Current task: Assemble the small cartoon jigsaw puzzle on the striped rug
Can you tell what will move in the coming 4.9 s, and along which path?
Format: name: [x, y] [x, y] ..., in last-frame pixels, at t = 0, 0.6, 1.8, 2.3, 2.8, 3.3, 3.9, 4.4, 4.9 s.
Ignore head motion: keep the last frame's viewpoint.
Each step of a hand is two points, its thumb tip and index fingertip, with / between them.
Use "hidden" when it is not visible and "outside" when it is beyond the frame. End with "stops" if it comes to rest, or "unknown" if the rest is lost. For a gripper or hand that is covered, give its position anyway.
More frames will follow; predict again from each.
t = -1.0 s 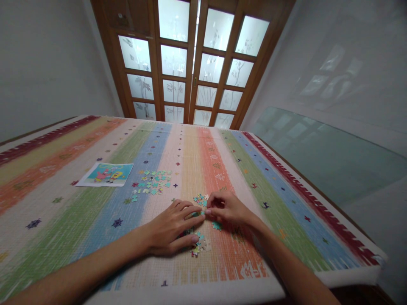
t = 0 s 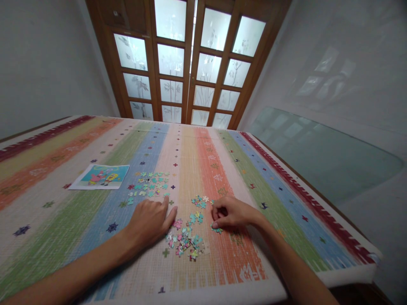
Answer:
plain teal puzzle piece: [218, 229] [215, 219] hidden hidden hidden hidden hidden hidden hidden
pale aqua puzzle piece: hidden hidden hidden hidden hidden hidden [195, 231] [190, 223] [166, 202]
left hand: [177, 208]/[170, 206] [177, 211]/[175, 203] [188, 244]/[194, 240] [188, 245]/[193, 241] [190, 242]/[191, 238] [191, 236]/[193, 224] [195, 237]/[190, 238] [190, 227]/[190, 224] [165, 205]/[163, 205]
right hand: [212, 228]/[219, 224] [217, 220]/[217, 218] [198, 242]/[198, 237] [197, 238]/[193, 232] [200, 232]/[198, 233] [204, 230]/[200, 234] [203, 232]/[199, 235] [199, 227]/[196, 226] [207, 219]/[203, 222]

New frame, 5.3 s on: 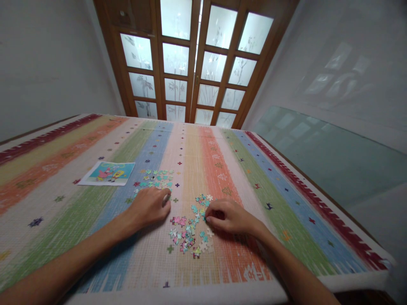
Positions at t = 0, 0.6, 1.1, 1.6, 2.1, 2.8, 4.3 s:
teal puzzle piece with pale back: [210, 233] [211, 231] [210, 231] [198, 225] [182, 217] [162, 206] [160, 196]
left hand: [166, 200]/[166, 199] [181, 211]/[182, 210] [193, 234]/[195, 238] [194, 228]/[195, 232] [163, 212]/[163, 217] [159, 208]/[162, 207] [158, 200]/[157, 201]
right hand: [211, 221]/[208, 224] [215, 240]/[207, 235] [214, 237]/[212, 232] [201, 230]/[202, 230] [210, 254]/[211, 242] [216, 251]/[210, 242] [219, 232]/[213, 231]

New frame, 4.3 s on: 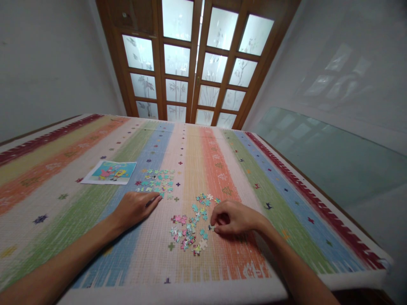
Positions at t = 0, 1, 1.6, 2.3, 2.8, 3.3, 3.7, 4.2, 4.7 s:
light patterned puzzle piece: hidden hidden [192, 227] [189, 225] [177, 216] [155, 198] [157, 196] hidden hidden
turquoise patterned puzzle piece: hidden hidden hidden hidden hidden hidden hidden [186, 225] [153, 198]
left hand: [159, 199]/[159, 200] [165, 209]/[169, 207] [180, 237]/[187, 223] [183, 231]/[188, 231] [172, 216]/[176, 217] [154, 199]/[153, 200] [156, 199]/[155, 198] [179, 232]/[184, 226] [150, 199]/[152, 202]
right hand: [219, 230]/[213, 230] [220, 228]/[217, 230] [198, 233]/[196, 234] [197, 235]/[192, 235] [198, 234]/[193, 237] [199, 229]/[195, 234] [198, 227]/[193, 231] [192, 226]/[188, 226] [194, 221]/[192, 223]

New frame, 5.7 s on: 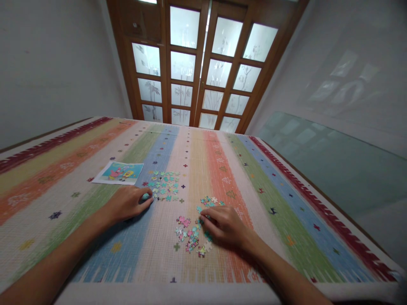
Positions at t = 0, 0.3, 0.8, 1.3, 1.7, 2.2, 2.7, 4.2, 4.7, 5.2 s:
left hand: [150, 199]/[151, 198] [150, 200]/[152, 199] [159, 205]/[162, 205] [178, 235]/[180, 237] [178, 237]/[182, 239] [179, 238]/[183, 238] [175, 236]/[181, 231] [175, 226]/[179, 226] stops
right hand: [204, 218]/[204, 225] [204, 219]/[205, 226] [201, 230]/[195, 232] [198, 241]/[192, 242] [201, 239]/[200, 241] [201, 242]/[199, 244] [207, 240]/[203, 243] [214, 243]/[202, 242] [218, 248]/[205, 244] [220, 249]/[215, 251]

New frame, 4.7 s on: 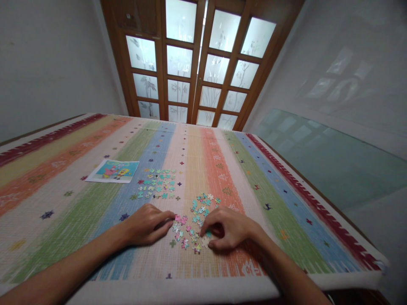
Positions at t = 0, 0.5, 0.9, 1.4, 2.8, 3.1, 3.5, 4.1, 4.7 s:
multicolored puzzle piece: [207, 241] [207, 242] [208, 220] [219, 195] hidden hidden hidden hidden hidden
blue-green puzzle piece: hidden hidden hidden [194, 209] [193, 207] [193, 204] [193, 203] [137, 202] hidden
left hand: [171, 223]/[177, 222] [171, 223]/[177, 221] [171, 222]/[178, 221] [172, 226]/[177, 222] [192, 206]/[191, 207] [191, 206]/[191, 204] [190, 206]/[189, 206] [136, 201]/[134, 203] [148, 210]/[149, 207]
right hand: [214, 244]/[201, 240] [215, 245]/[211, 247] [214, 222]/[214, 224] [222, 194]/[221, 197] [226, 192]/[223, 193] [226, 192]/[223, 193] [226, 193]/[223, 194] [225, 194]/[221, 195] [222, 190]/[217, 190]

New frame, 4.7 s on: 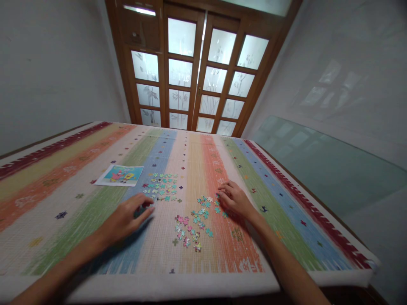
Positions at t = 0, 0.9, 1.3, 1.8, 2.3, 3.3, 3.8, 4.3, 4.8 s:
pile of loose puzzle pieces: [198, 223] [206, 222] [214, 217] [222, 209] [209, 209] hidden hidden hidden hidden
left hand: [153, 210]/[153, 208] [219, 242]/[211, 200] [223, 241]/[217, 198] [231, 217]/[229, 196] [191, 213]/[192, 222] [185, 222]/[183, 231] [185, 222]/[183, 231] [186, 219]/[186, 229] [186, 220]/[196, 216]
right hand: [221, 193]/[217, 193] [218, 204]/[210, 191] [231, 198]/[217, 191] [239, 195]/[224, 188] [207, 212]/[207, 196] [205, 213]/[198, 201] [225, 191]/[220, 183] [231, 187]/[227, 181] [226, 191]/[221, 183]

